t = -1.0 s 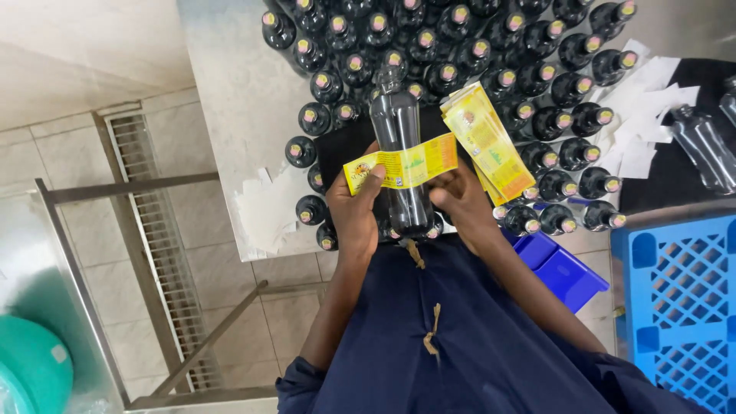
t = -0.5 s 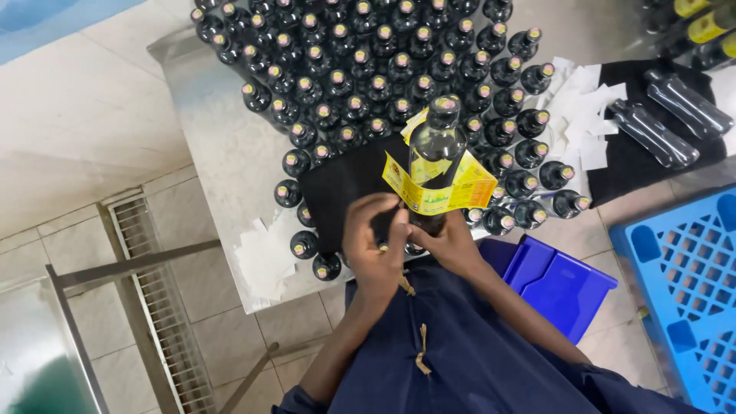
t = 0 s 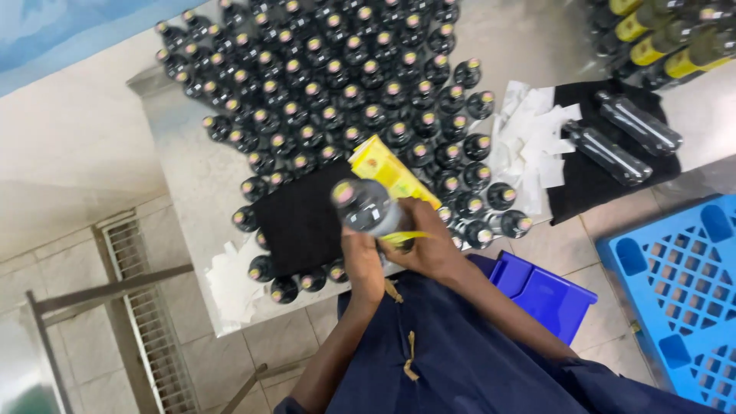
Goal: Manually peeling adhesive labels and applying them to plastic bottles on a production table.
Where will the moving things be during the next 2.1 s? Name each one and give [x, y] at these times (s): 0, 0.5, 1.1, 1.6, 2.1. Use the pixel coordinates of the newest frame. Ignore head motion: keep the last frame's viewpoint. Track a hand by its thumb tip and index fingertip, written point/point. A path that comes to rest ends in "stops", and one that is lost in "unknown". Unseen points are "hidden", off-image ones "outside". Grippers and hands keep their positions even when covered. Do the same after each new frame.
clear plastic bottle: [374, 213] [408, 204] [483, 207] [510, 217] [379, 287]
yellow adhesive label: [399, 238] [441, 210] [514, 211] [538, 227] [401, 283]
left hand: [363, 218]/[361, 204] [427, 199]/[382, 166] [519, 210]/[475, 172] [541, 228]/[506, 183] [392, 306]/[345, 268]
right hand: [381, 246]/[399, 199] [439, 244]/[427, 194] [488, 229]/[494, 191] [519, 244]/[503, 186] [418, 312]/[408, 262]

